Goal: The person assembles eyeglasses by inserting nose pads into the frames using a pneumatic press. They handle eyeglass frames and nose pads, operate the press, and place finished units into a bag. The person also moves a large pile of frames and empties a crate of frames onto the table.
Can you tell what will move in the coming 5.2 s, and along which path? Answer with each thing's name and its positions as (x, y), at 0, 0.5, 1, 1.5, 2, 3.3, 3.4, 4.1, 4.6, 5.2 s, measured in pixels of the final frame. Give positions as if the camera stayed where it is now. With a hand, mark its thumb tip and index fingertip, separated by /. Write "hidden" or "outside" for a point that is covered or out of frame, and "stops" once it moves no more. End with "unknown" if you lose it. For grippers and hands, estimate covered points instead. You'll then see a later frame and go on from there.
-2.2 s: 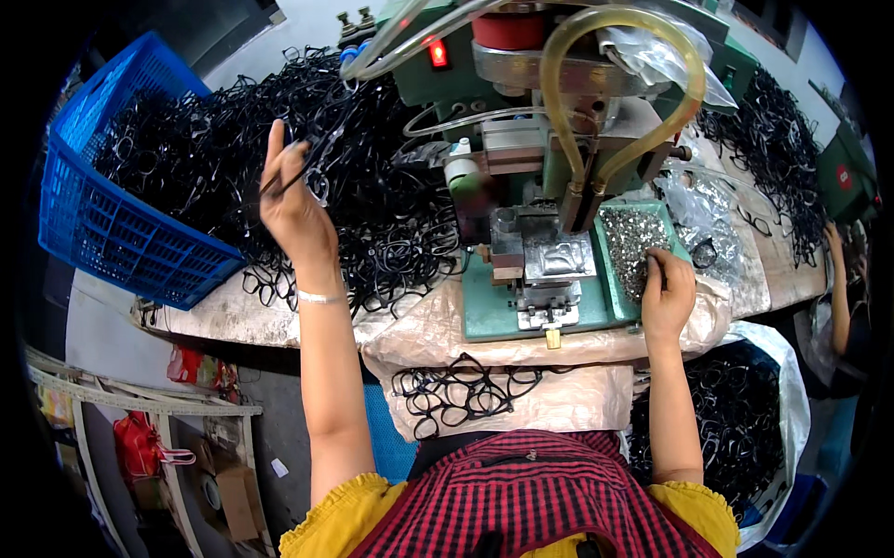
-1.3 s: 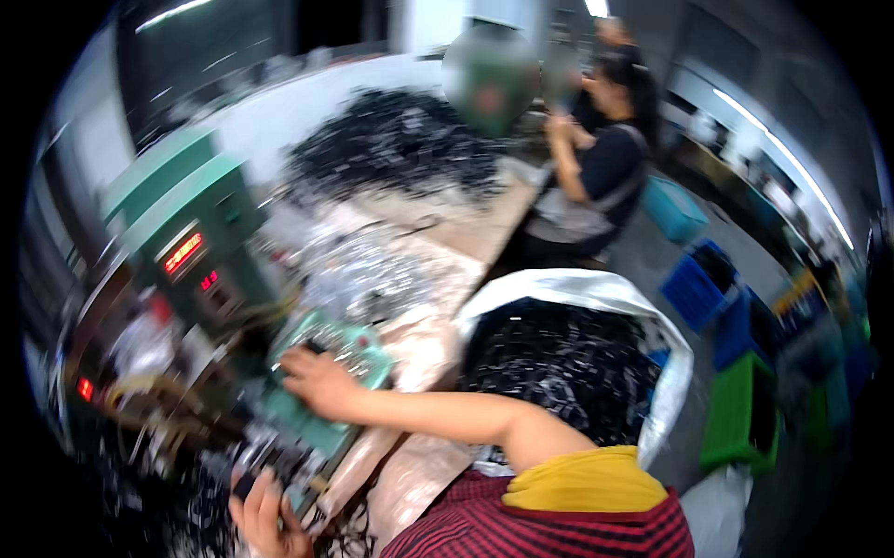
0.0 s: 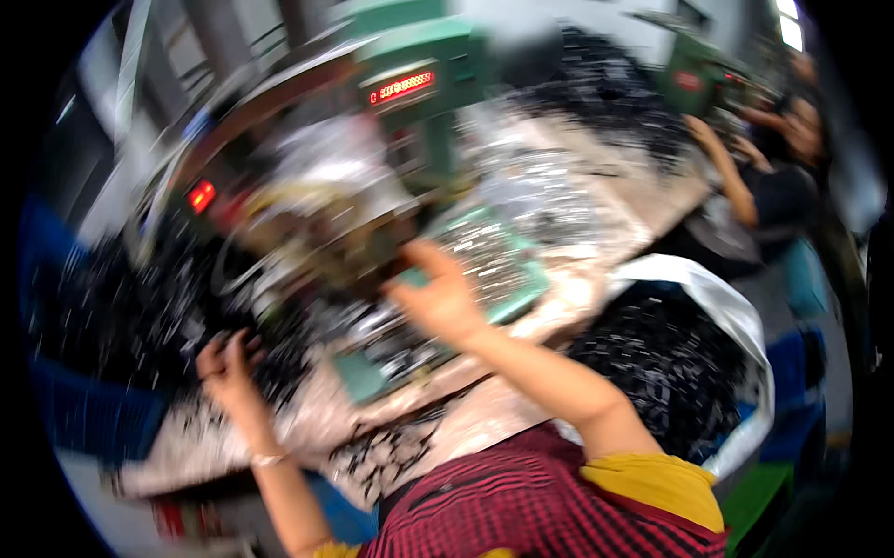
black eyeglass frame: (235, 342) (233, 309) (247, 374) (350, 287) (278, 361) (402, 369) (404, 364) stops
bunch of black eyeglass frames: (391, 451) (391, 451) (391, 451) (391, 451) (391, 451) (391, 451) (391, 451) (391, 451) (391, 451) (432, 427)
left hand: (232, 341)/(225, 334) (250, 324)/(232, 314) (262, 356)/(237, 343) (329, 344)/(303, 332) (265, 370)/(261, 360) (370, 379)/(368, 369) (386, 380)/(385, 370) (366, 415)/(339, 392) (378, 459)/(370, 461) (385, 429)/(386, 423)
right hand: (390, 286)/(397, 256) (373, 296)/(378, 252) (429, 269)/(431, 248) (501, 232)/(502, 223) (396, 292)/(397, 273) (413, 307)/(400, 248) (424, 290)/(415, 238) (443, 301)/(444, 293) (518, 258)/(513, 250) (391, 291)/(392, 258)

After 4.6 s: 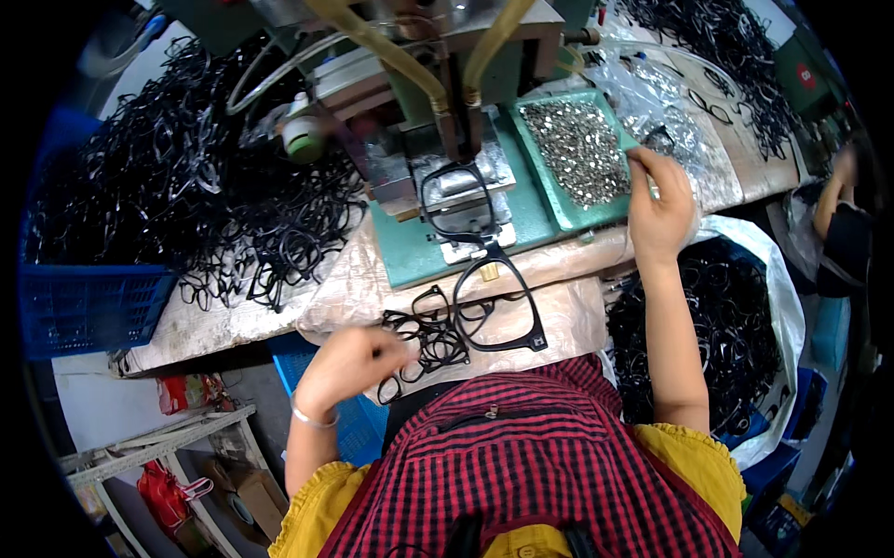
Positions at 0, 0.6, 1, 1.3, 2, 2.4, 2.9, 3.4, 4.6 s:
black eyeglass frame: (483, 251) (483, 251) (238, 68) hidden hidden hidden hidden hidden hidden
bunch of black eyeglass frames: (430, 335) (479, 330) (451, 352) (451, 352) (449, 336) (474, 341) (497, 325) hidden hidden
round black eyeglass frame: hidden hidden hidden hidden hidden hidden (422, 325) (437, 313) (437, 313)
left hand: (405, 354)/(394, 352) (424, 322)/(426, 313) (283, 140)/(296, 113) (311, 298)/(318, 281) (413, 374)/(383, 345) (449, 372)/(424, 330) (504, 369)/(480, 303) (552, 378)/(559, 355) (354, 421)/(354, 418)
right hand: (636, 164)/(634, 153) (488, 149)/(498, 108) (465, 153)/(478, 100) (557, 203)/(558, 169) (516, 263)/(511, 260) (522, 260)/(531, 252) (589, 235)/(592, 230) (570, 210)/(574, 205) (571, 198)/(569, 189)

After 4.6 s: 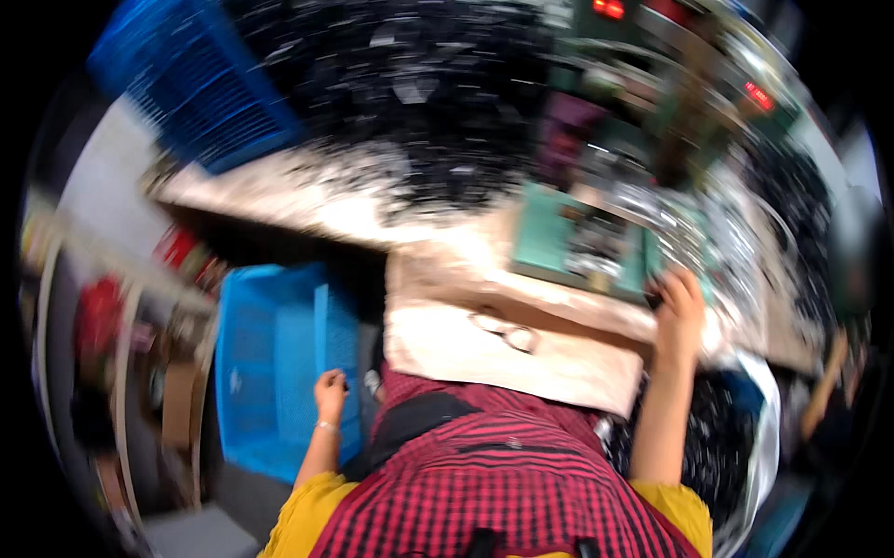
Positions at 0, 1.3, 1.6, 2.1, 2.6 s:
left hand: (343, 374)/(343, 372) (442, 285)/(453, 278) (380, 212)/(392, 203) (242, 170)/(265, 139) (247, 198)/(275, 163)
right hand: (671, 273)/(671, 268) (596, 365)/(593, 371) (640, 265)/(645, 256) unknown

